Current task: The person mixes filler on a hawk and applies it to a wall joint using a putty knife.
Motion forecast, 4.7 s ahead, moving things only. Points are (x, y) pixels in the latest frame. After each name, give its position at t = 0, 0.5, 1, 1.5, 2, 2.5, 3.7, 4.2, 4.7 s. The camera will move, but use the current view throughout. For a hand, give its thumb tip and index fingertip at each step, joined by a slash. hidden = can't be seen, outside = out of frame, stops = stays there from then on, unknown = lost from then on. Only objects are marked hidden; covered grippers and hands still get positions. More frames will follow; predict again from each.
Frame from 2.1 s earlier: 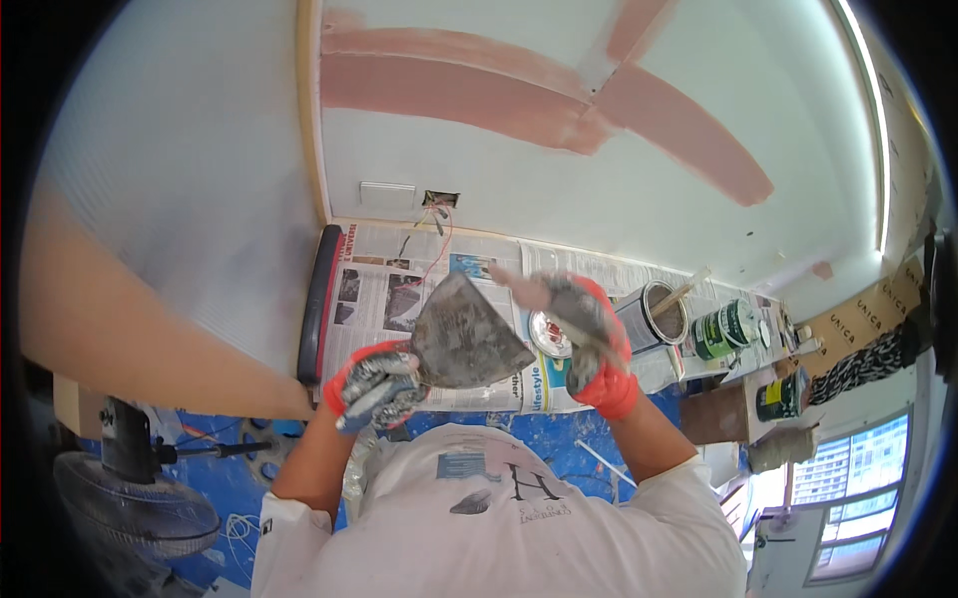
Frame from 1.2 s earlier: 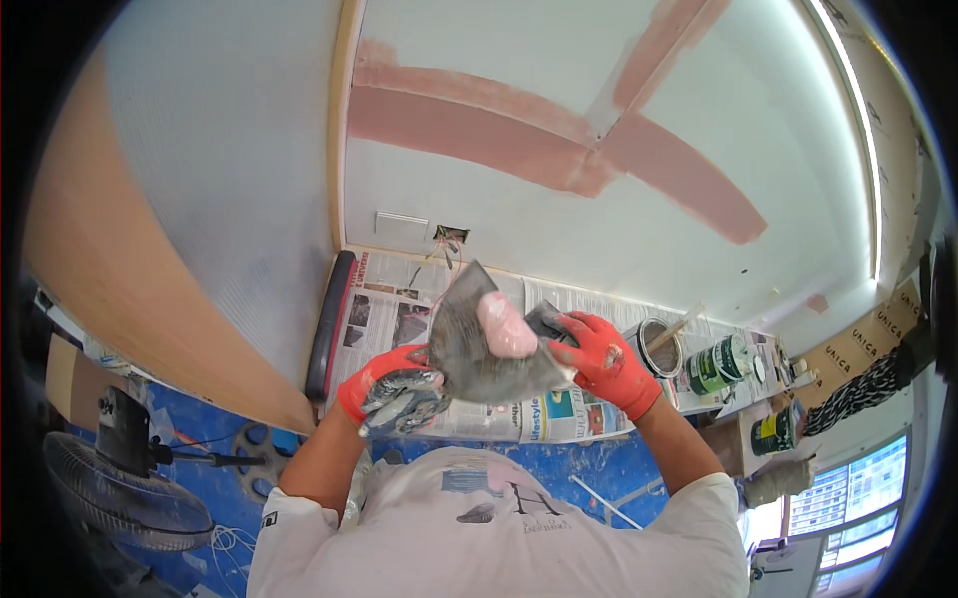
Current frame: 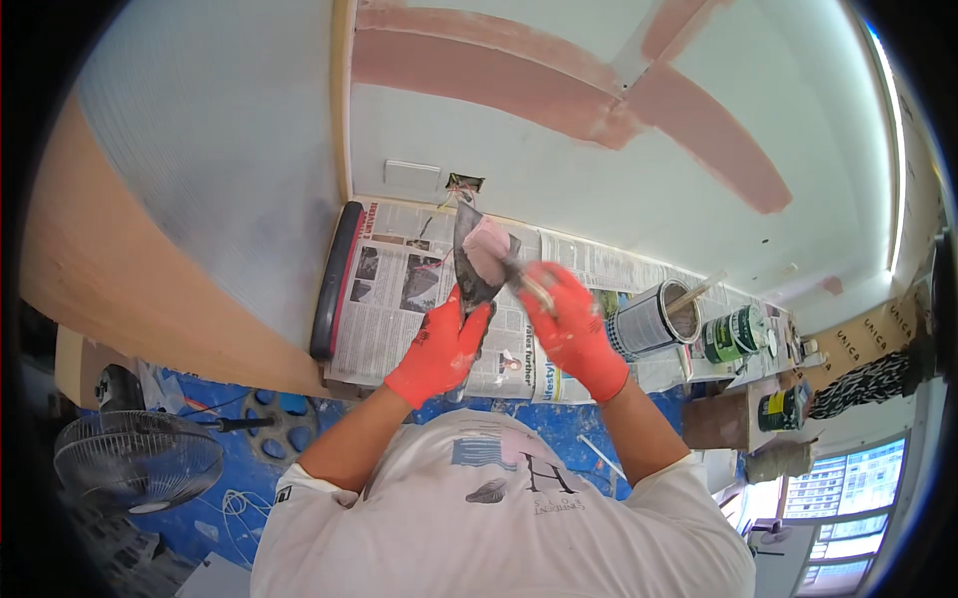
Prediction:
wide metal putty knife with blue handle: (474, 269) (485, 278) (503, 304) (462, 310) (496, 317) (484, 295) (499, 247) (504, 250) (409, 296)
rectangular metal scraper with white grip: (506, 263) (524, 254) (573, 297) (548, 310) (567, 315) (589, 325) (584, 280) (559, 248) (809, 31)
left hand: (488, 313)/(486, 286) (493, 323)/(493, 299) (456, 320)/(468, 331) (469, 271)/(488, 296) (496, 290)/(508, 312) (438, 290)/(454, 313) (477, 322)/(497, 293) (481, 344)/(491, 310) (408, 331)/(404, 325)
right hand: (519, 303)/(521, 269) (530, 300)/(531, 268) (578, 320)/(576, 285) (561, 355)/(549, 319) (583, 358)/(572, 320) (591, 359)/(589, 323) (595, 304)/(607, 274) (580, 255)/(580, 237) (809, 69)/(814, 49)

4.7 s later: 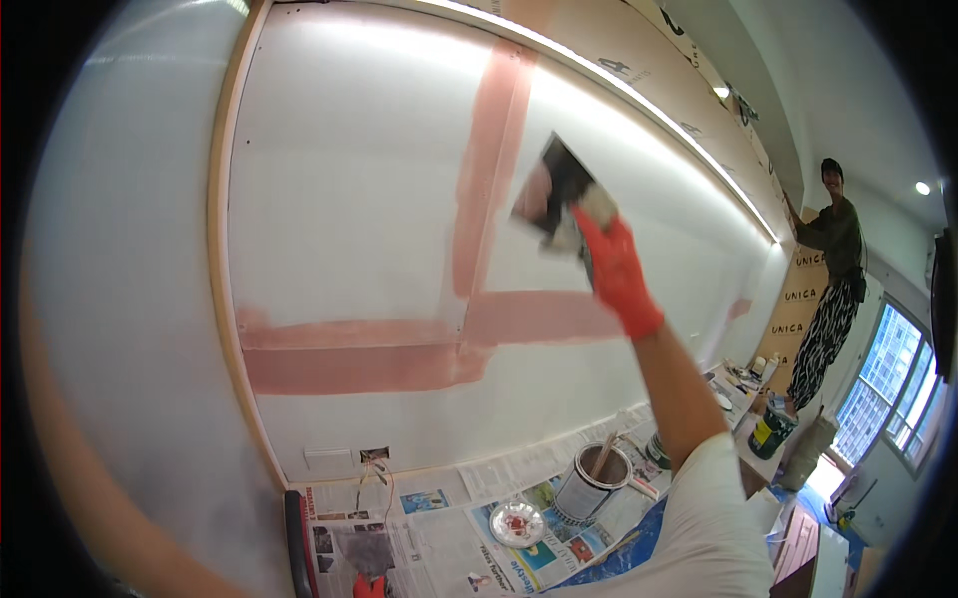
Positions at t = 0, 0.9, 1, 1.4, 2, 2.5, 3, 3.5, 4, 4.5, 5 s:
rectangular metal scraper with white grip: (557, 194) (484, 42) (487, 42) (482, 86) (455, 257) (499, 45) (487, 92) (472, 241) (463, 317) (443, 369) (503, 100)
left hand: (381, 585)/(376, 581) (383, 580)/(387, 590) (384, 581)/(387, 591) (387, 584)/(390, 593) (389, 586)/(391, 592) (385, 573)/(386, 578) (386, 581)/(386, 584) (388, 594)/(387, 594) outside (384, 595)/(363, 590) (385, 567)/(368, 561)
right hand: (571, 232)/(567, 209) (505, 61)/(501, 42) (506, 61)/(502, 41) (500, 111)/(493, 88) (469, 284)/(460, 251) (523, 67)/(519, 48) (511, 116)/(502, 95) (487, 277)/(477, 239) (471, 350)/(466, 312) (449, 396)/(448, 366) (529, 126)/(521, 104)

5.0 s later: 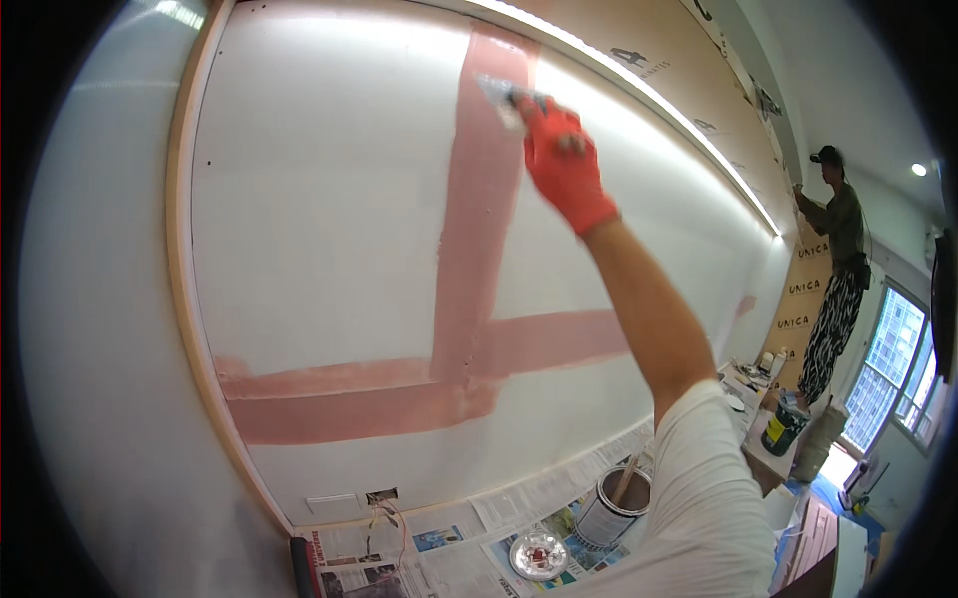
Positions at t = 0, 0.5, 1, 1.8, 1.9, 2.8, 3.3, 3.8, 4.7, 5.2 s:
wide metal putty knife with blue handle: (385, 589) outside outside (399, 556) (421, 560) (416, 544) (407, 542) (404, 547) (398, 555) (416, 550)
rectangular metal scraper with white grip: (504, 99) (478, 37) (444, 228) (426, 447) (432, 500) (489, 42) (479, 83) (468, 241) (447, 414) (460, 531)
left hand: outside outside outside (379, 578)/(408, 588) (392, 578)/(411, 594) (392, 561)/(405, 577) (386, 554)/(398, 566) (385, 566)/(399, 575) (383, 575)/(397, 586) (428, 569)/(412, 546)
right hand: (536, 129)/(526, 102) (499, 44)/(485, 33) (470, 249)/(457, 235) (462, 469)/(438, 443) (469, 517)/(431, 498) (522, 73)/(506, 45) (516, 110)/(494, 82) (495, 278)/(474, 236) (472, 439)/(452, 413) (475, 520)/(460, 519)

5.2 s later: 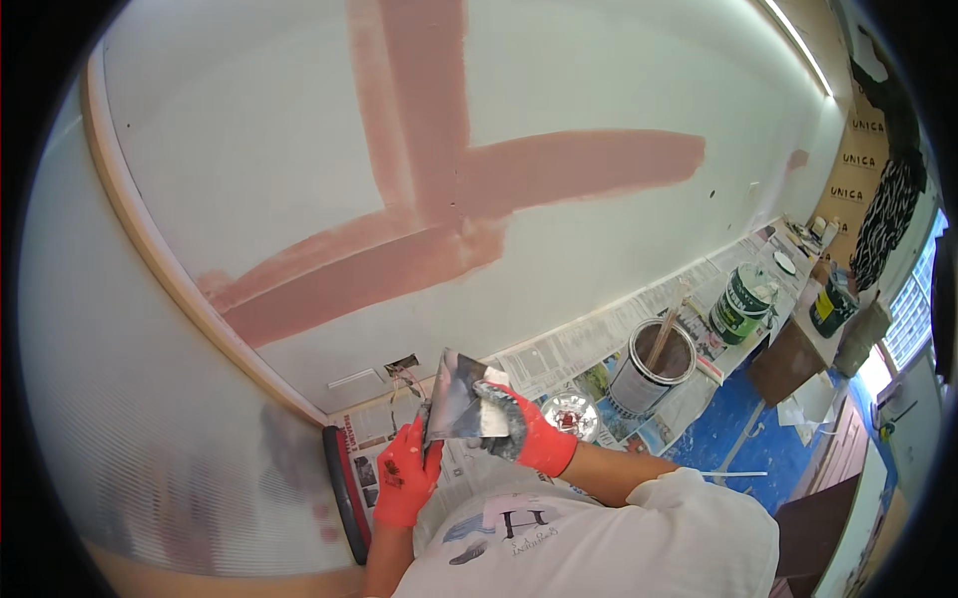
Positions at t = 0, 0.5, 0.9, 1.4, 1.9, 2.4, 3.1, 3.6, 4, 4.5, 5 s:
wide metal putty knife with blue handle: (424, 426) (443, 452) (440, 463) (445, 462) (442, 458) (445, 450) (398, 394) (413, 411) (419, 420) (436, 437) (422, 437)
rectangular metal scraper with white grip: (469, 401) (477, 172) (473, 221) (480, 241) (471, 129) (479, 283) outside outside (434, 58) (459, 244) (525, 246)
left hand: (438, 447)/(419, 422) (454, 478)/(442, 467) (448, 487)/(438, 479) (455, 490)/(444, 483) (452, 487)/(442, 479) (447, 484)/(459, 482) (366, 439)/(390, 433) (371, 467)/(392, 439) (406, 455)/(419, 456) (385, 487)/(424, 475) (409, 472)/(419, 471)
right hand: (484, 387)/(470, 386) (505, 201)/(482, 166) (500, 246)/(480, 213) (497, 267)/(479, 235) (508, 165)/(483, 129) (508, 308)/(484, 276) (519, 1)/outside outside (481, 81)/(430, 55) (489, 269)/(458, 239) (537, 276)/(532, 242)

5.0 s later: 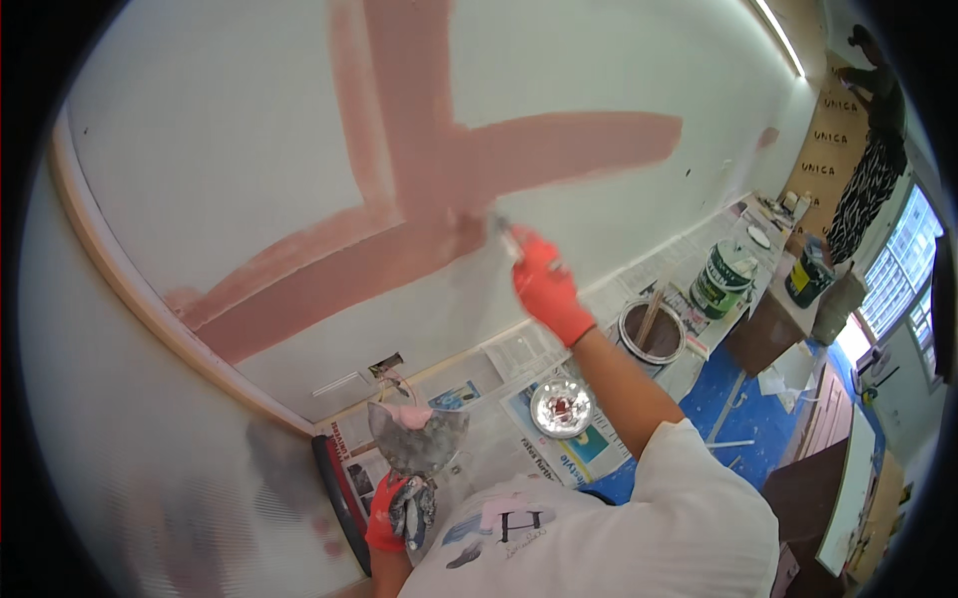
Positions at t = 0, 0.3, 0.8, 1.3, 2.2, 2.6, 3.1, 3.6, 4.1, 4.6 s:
wide metal putty knife with blue handle: (416, 443) (421, 440) (395, 418) (447, 449) (440, 438) (440, 438) (455, 429) (447, 436) (388, 439) (352, 408)
rectangular metal scraper with white grip: (506, 235) (470, 229) (473, 383) (565, 178) (485, 165) (540, 162) (534, 145) (495, 132) (467, 402) (592, 152)
left hand: (408, 480)/(417, 478) (409, 476)/(418, 475) (417, 454)/(402, 434) (453, 491)/(431, 468) (445, 472)/(431, 459) (447, 474)/(435, 464) (457, 466)/(444, 458) (452, 471)/(435, 459) (363, 458)/(380, 467) (333, 441)/(346, 450)
right hand: (521, 265)/(514, 230) (491, 258)/(488, 225) (486, 368)/(478, 374) (558, 199)/(555, 189) (475, 203)/(496, 164) (523, 191)/(536, 164) (525, 171)/(539, 145) (489, 168)/(505, 141) (487, 420)/(454, 404) (614, 180)/(612, 161)

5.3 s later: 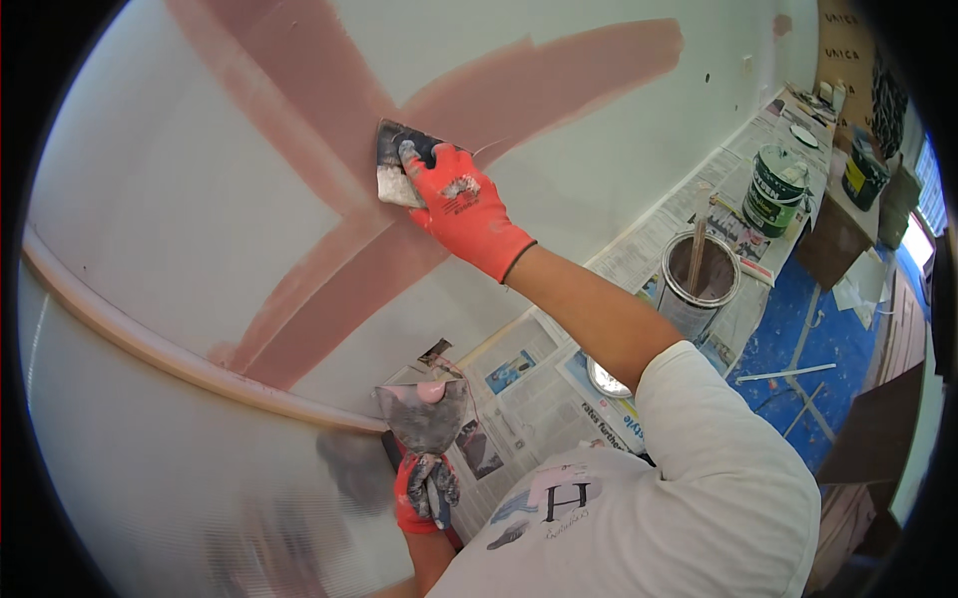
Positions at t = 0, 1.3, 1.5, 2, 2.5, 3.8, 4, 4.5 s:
wide metal putty knife with blue handle: (424, 420) (446, 421) (440, 418) (395, 427) (422, 412) (437, 426) (440, 425) (453, 441)
rectangular metal scraper with white grip: (401, 161) (429, 219) (439, 290) (475, 285) hidden (439, 239) (449, 254) (501, 339)
left hand: (420, 459)/(430, 468) (444, 455)/(450, 462) (428, 447)/(439, 452) (379, 404)/(396, 402) (411, 373)/(426, 369) (431, 466)/(443, 471) (431, 465)/(444, 471) (444, 476)/(460, 478)
right hand: (419, 208)/(415, 160) (449, 255)/(438, 213) (479, 312)/(437, 285) (523, 288)/(471, 279) unknown

